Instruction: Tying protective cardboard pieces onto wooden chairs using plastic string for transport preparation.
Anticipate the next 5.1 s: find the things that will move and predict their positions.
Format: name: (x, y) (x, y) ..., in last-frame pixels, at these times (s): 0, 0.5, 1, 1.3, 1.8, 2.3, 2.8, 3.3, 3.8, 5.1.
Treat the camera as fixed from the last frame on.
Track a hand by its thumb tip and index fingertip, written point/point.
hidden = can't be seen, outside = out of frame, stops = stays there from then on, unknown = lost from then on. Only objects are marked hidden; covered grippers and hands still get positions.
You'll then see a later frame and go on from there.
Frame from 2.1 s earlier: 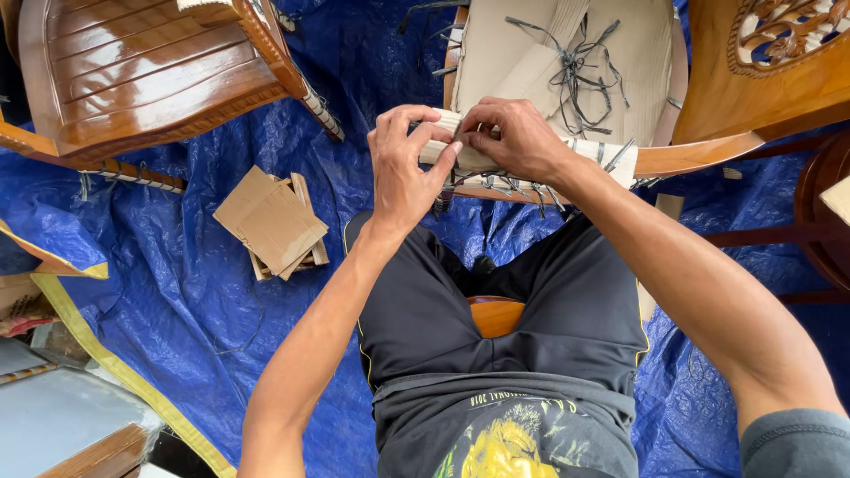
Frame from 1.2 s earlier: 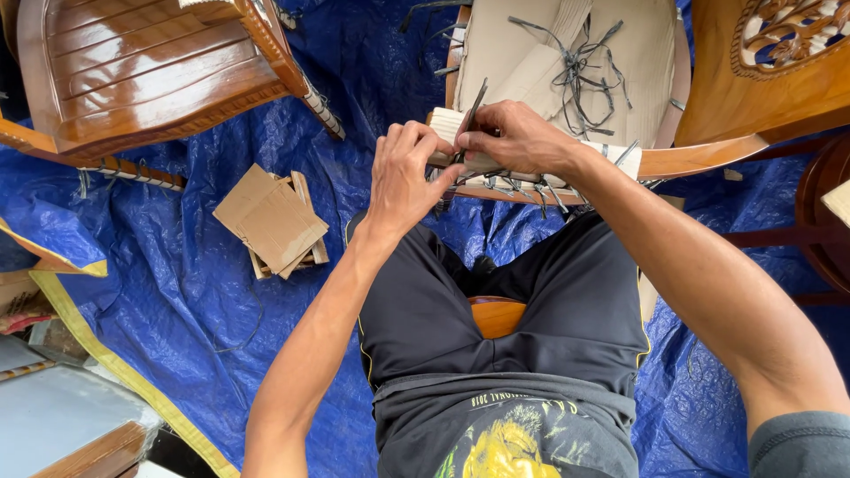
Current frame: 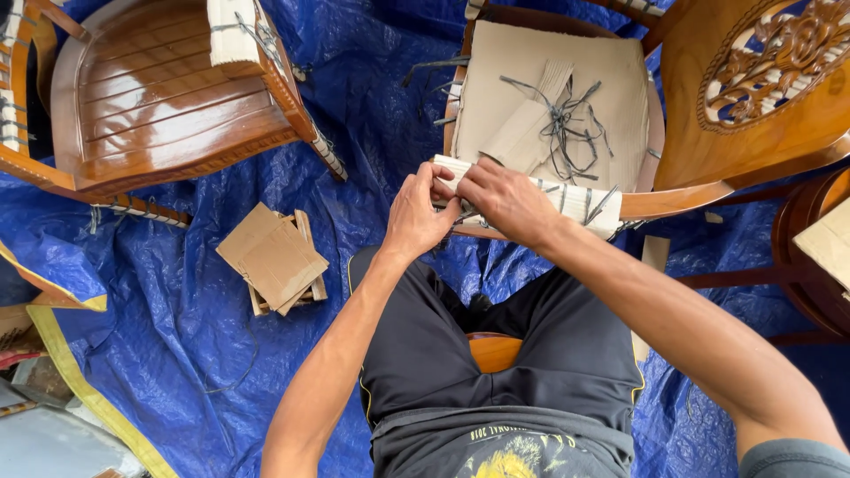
grey plastic string tie: (456, 199) (458, 198) (457, 188) (455, 188) (462, 191) (466, 188) (470, 185) (462, 181) (461, 179) (460, 191)
left hand: (458, 203)/(449, 180) (459, 205)/(449, 200) (451, 211)/(430, 215) (454, 201)/(442, 210) (434, 207)/(443, 221) (444, 211)/(450, 222) (447, 212)/(453, 224) (449, 214)/(452, 224) (459, 160)/(448, 172) (456, 198)/(451, 175)
right hand: (474, 201)/(469, 191) (464, 206)/(467, 195) (488, 171)/(493, 166) (483, 174)/(491, 172) (480, 164)/(489, 181) (474, 192)/(479, 180) (475, 185)/(482, 185) (464, 179)/(471, 178) (454, 190)/(452, 182) (465, 197)/(465, 195)

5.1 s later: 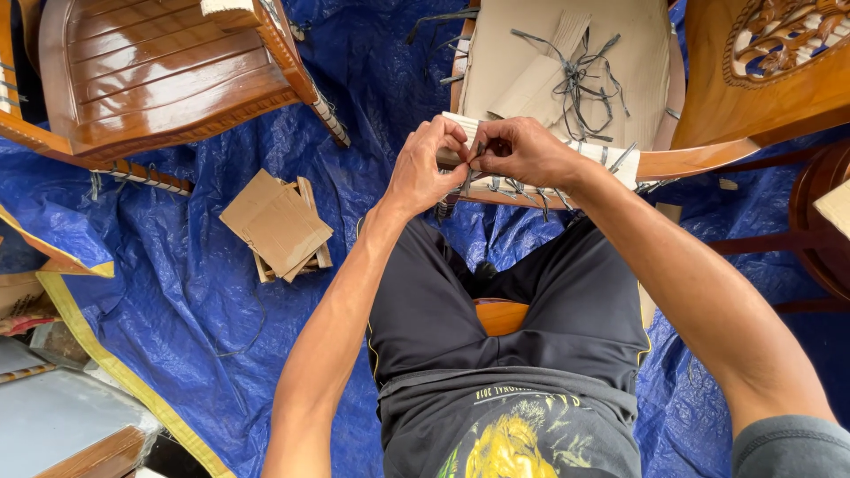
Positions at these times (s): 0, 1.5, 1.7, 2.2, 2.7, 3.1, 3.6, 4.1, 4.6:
grey plastic string tie: (470, 159) (477, 146) (477, 141) (478, 136) (476, 136) (473, 134) (473, 134) (476, 169) (476, 169)
left hand: (465, 167)/(460, 143) (461, 161)/(455, 158) (460, 163)/(456, 161) (462, 159)/(460, 146) (470, 152)/(471, 139) (474, 144)/(467, 140) (471, 148)/(466, 144) (417, 216)/(419, 215) (463, 271)/(465, 264)
right hand: (474, 166)/(475, 164) (493, 135)/(497, 131) (499, 120)/(505, 116) (491, 112)/(496, 109) (490, 116)/(495, 113) (488, 116)/(494, 113) (499, 102)/(500, 103) (549, 258)/(547, 257) (503, 284)/(502, 277)

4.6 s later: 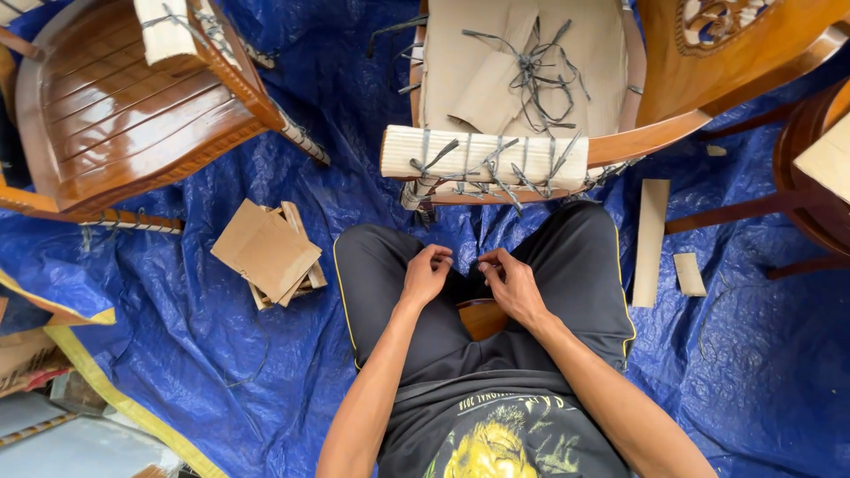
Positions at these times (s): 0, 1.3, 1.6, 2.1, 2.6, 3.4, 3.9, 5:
bundle of grey plastic strings: (527, 69) (539, 71) (545, 72) (546, 11) (550, 46) (559, 64) (560, 75) (534, 53)
left hand: (448, 261)/(449, 254) (556, 92)/(530, 84) (544, 82)/(534, 82) (536, 33)/(533, 27) (535, 75)/(531, 71) (546, 87)/(536, 83) (546, 101)/(537, 94) (537, 67)/(542, 51)
right hand: (482, 267)/(481, 261) (614, 63)/(618, 69) (621, 75)/(624, 79) (635, 68)/(637, 74) (633, 75)/(636, 84) (612, 80)/(615, 66) (608, 81)/(605, 67) (593, 93)/(604, 104)

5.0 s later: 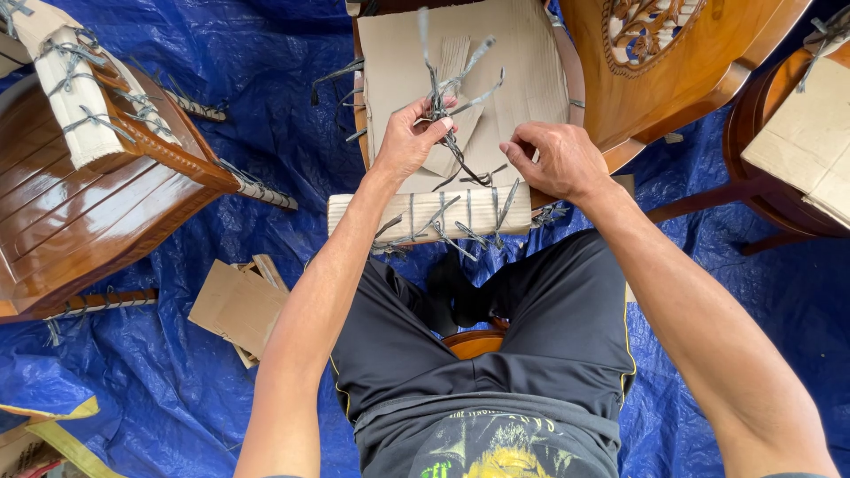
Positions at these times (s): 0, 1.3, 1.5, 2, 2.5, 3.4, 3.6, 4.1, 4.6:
bundle of grey plastic strings: (441, 113) (476, 149) (476, 154) (473, 152) (420, 125) (518, 87) stops
single grey plastic string: hidden (519, 113) (513, 118) (546, 111) (583, 98) (591, 93) (584, 93) (564, 95) (551, 120)
left hand: (451, 121)/(453, 101) (476, 159)/(473, 158) (476, 163)/(472, 166) (474, 161)/(470, 165) (425, 125)/(422, 128) (418, 101)/(416, 79) (343, 128)/(353, 125) (329, 182)/(353, 198) (365, 163)/(366, 170)
right hand: (503, 147)/(519, 152) (505, 132)/(506, 111) (506, 131)/(504, 125) (562, 91)/(559, 104) (658, 88)/(640, 91) (629, 81)/(614, 89) (621, 76)/(609, 86) (603, 80)/(592, 92) (588, 82)/(582, 101)

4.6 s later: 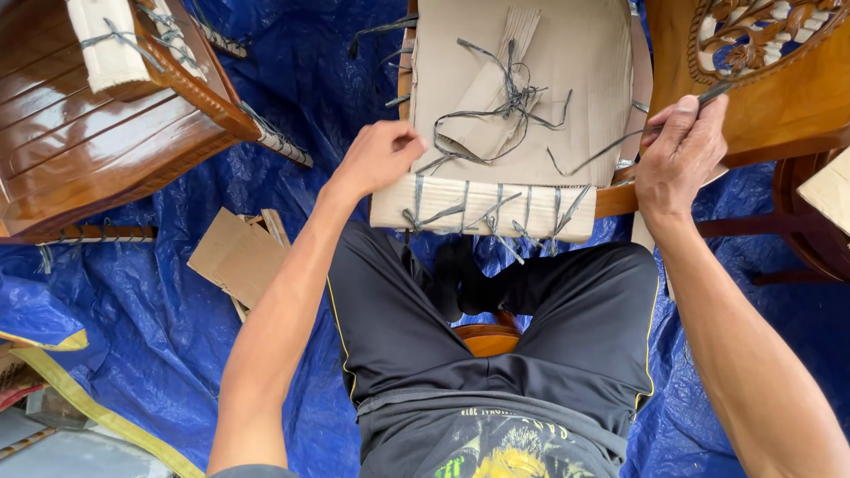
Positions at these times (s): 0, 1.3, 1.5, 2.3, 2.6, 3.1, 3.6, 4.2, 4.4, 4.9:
single grey plastic string: (640, 131) (639, 130) (639, 131) (716, 118) (740, 103) (643, 305) (562, 270) (554, 261) (558, 264) (559, 265)
narrow corrugated cardboard strip: (518, 37) (518, 37) (524, 53) (545, 31) (647, 22) (844, 259) outside outside (830, 289) (824, 283)
left hand: (421, 141)/(418, 148) (488, 96)/(485, 98) (498, 111)/(491, 105) (497, 68)/(492, 61) (555, 77)/(543, 77) (590, 199)/(592, 188) (631, 236)/(657, 213) (659, 239)/(668, 202) (644, 232)/(641, 196) (639, 237)/(643, 202)
right hand: (698, 98)/(681, 116) (663, 102)/(657, 126) (663, 100)/(655, 123) (704, 113)/(683, 129) (725, 99)/(700, 118) (724, 309)/(695, 308) (558, 273)/(551, 281) (550, 264)/(543, 273) stops

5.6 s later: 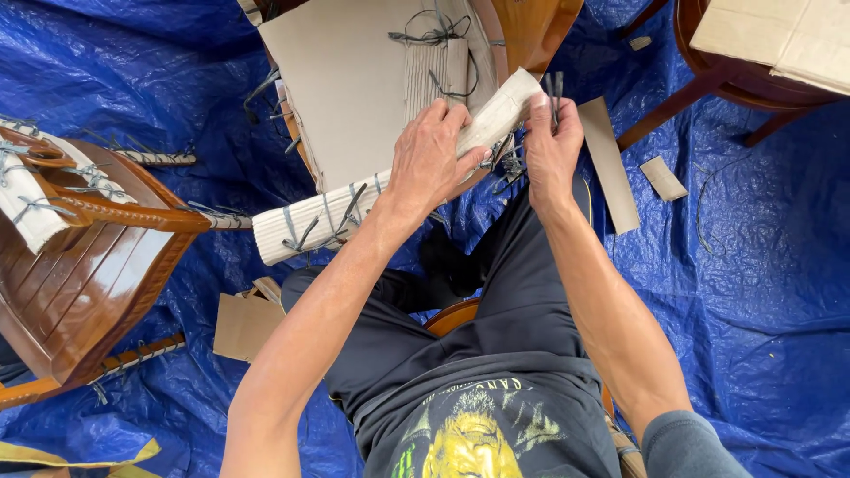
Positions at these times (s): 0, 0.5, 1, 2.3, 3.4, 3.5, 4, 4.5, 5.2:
single grey plastic string: (554, 104) (555, 94) (555, 95) (516, 143) (515, 137) (513, 139) (509, 133) (517, 130) (515, 138)
narrow corrugated cardboard strip: (494, 119) (492, 124) (502, 111) (505, 109) (491, 129) (489, 129) (492, 125) (493, 125) (490, 142)
left hand: (485, 154)/(466, 126) (489, 153)/(467, 118) (492, 147)/(476, 111) (498, 138)/(480, 103) (479, 73)/(476, 73) (470, 59)/(468, 62) (495, 62)/(490, 62) (476, 85)/(445, 32) (493, 94)/(485, 98)
right hand: (544, 93)/(538, 114) (539, 86)/(536, 105) (542, 87)/(536, 105) (542, 95)/(507, 102) (521, 83)/(500, 99) (522, 84)/(516, 116) (517, 86)/(503, 115) (519, 86)/(505, 111) (516, 97)/(508, 130)

